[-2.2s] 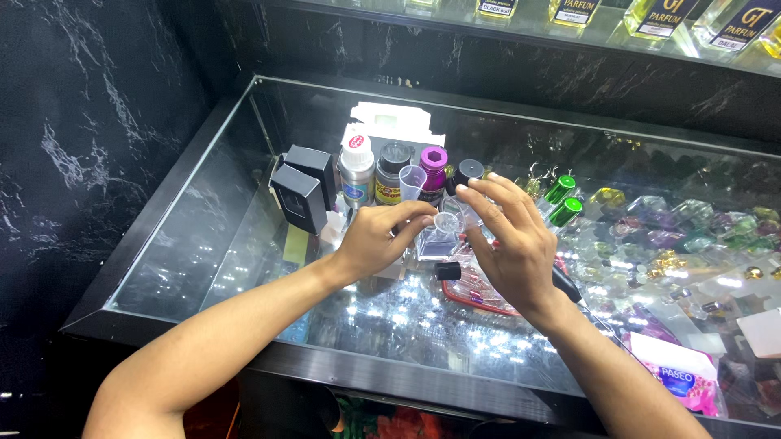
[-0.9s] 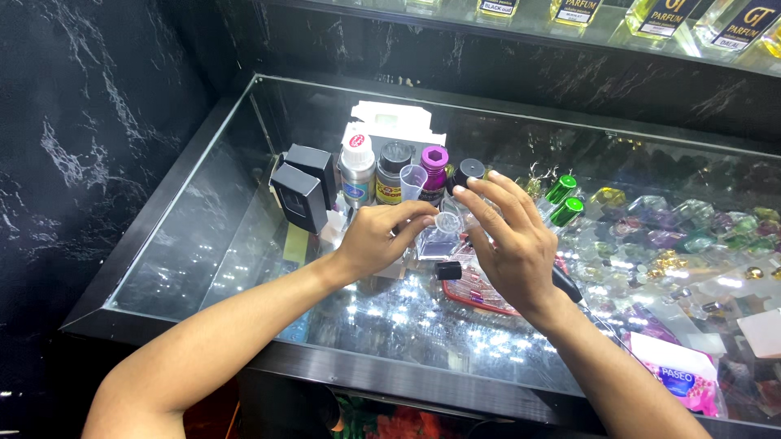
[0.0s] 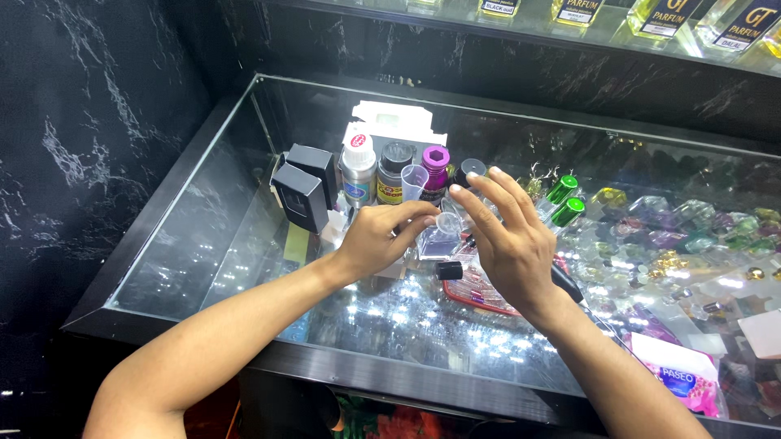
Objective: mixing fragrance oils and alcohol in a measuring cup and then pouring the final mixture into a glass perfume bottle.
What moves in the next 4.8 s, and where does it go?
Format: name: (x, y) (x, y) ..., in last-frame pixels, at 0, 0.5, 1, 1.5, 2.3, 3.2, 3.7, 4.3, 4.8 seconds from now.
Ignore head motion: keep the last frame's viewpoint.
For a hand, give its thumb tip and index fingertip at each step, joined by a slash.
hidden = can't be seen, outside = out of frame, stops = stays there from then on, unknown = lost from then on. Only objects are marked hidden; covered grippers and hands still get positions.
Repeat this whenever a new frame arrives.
small clear glass measuring cup: (464, 211) (465, 209) (491, 206) (482, 216) (462, 222) (462, 222) (462, 222) (457, 221) (442, 212)
small translucent plastic funnel: (448, 223) (449, 223) (447, 223) (446, 224) (446, 224) (453, 221) (481, 202) (460, 221) (441, 217)
left hand: (431, 217)/(440, 210) (432, 217)/(439, 210) (432, 218)/(439, 210) (437, 253)/(438, 221) (432, 254)/(433, 228) (433, 254)/(435, 228) (432, 254)/(434, 227) (429, 253)/(430, 229) (426, 256)/(425, 229)
right hand: (473, 212)/(453, 190) (475, 213)/(457, 188) (477, 223)/(491, 179) (471, 236)/(478, 190) (467, 246)/(482, 221) (462, 234)/(458, 232) (486, 215)/(482, 212) (472, 232)/(467, 215) (464, 231)/(459, 222)

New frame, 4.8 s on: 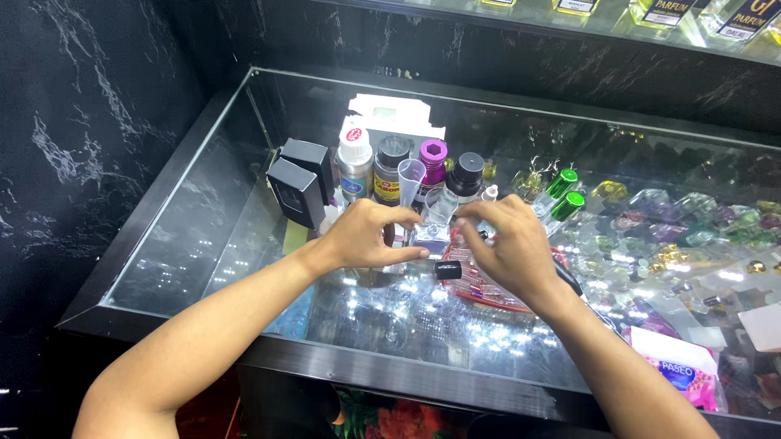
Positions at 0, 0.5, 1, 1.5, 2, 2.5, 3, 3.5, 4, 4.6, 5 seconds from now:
square glass perfume bottle: (430, 238) (430, 239) (430, 240) (429, 238) (424, 234) (421, 234) stops
black spray pump with dip tube: (481, 235) (479, 233) (477, 231) (481, 228) (482, 215) (477, 215) (461, 225) (449, 227) stops
left hand: (423, 250)/(422, 224) (422, 250)/(423, 224) (424, 253)/(426, 224) (423, 251)/(426, 226) (422, 245)/(423, 224) (422, 246)/(421, 225) (422, 244)/(420, 225) (425, 247)/(433, 218) (427, 252)/(437, 224) (427, 249)/(438, 220) (427, 248)/(438, 217)
right hand: (462, 225)/(457, 217) (467, 226)/(471, 226) (486, 235)/(472, 229) (484, 239)/(473, 224) (479, 228)/(477, 206) (467, 226)/(477, 209) (460, 230)/(451, 218) (448, 233)/(441, 213) (442, 232)/(461, 245) (447, 232)/(452, 230) (444, 229)/(443, 226)

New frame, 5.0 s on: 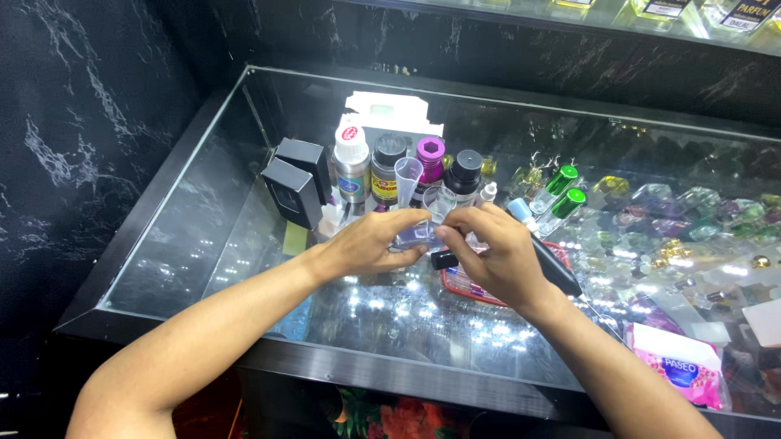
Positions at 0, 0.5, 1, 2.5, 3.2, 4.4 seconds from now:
black cylindrical perfume cap: (443, 259) (443, 259) (443, 259) (443, 259) (465, 247) (452, 228)
right hand: (441, 228)/(441, 225) (447, 225)/(462, 242) (445, 230)/(446, 222) (438, 212)/(459, 246) (451, 258)/(450, 236) (459, 233)/(454, 214)

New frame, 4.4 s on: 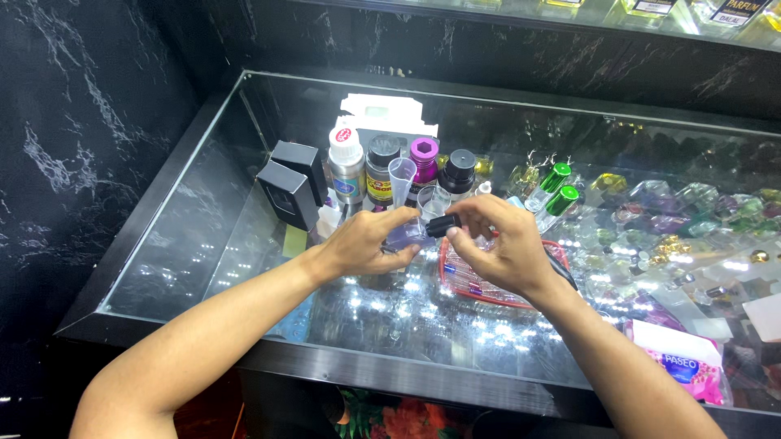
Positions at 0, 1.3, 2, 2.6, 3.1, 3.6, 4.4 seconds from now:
square glass perfume bottle: (406, 233) (439, 237) (458, 235) (453, 233) stops
black cylindrical perfume cap: (442, 226) (459, 221) (465, 217) hidden hidden (451, 201) (451, 201)
left hand: (416, 245)/(422, 219) (426, 255)/(428, 227) (427, 246)/(435, 230) (425, 238)/(425, 223) (397, 187)/(394, 171) (386, 142)/(384, 137) (389, 116)/(366, 150)
right hand: (452, 231)/(448, 212) (450, 234)/(448, 214) (454, 232)/(454, 210) (431, 242)/(415, 211) (407, 144)/(391, 133) (409, 110)/(396, 121) (387, 84)/(408, 151)

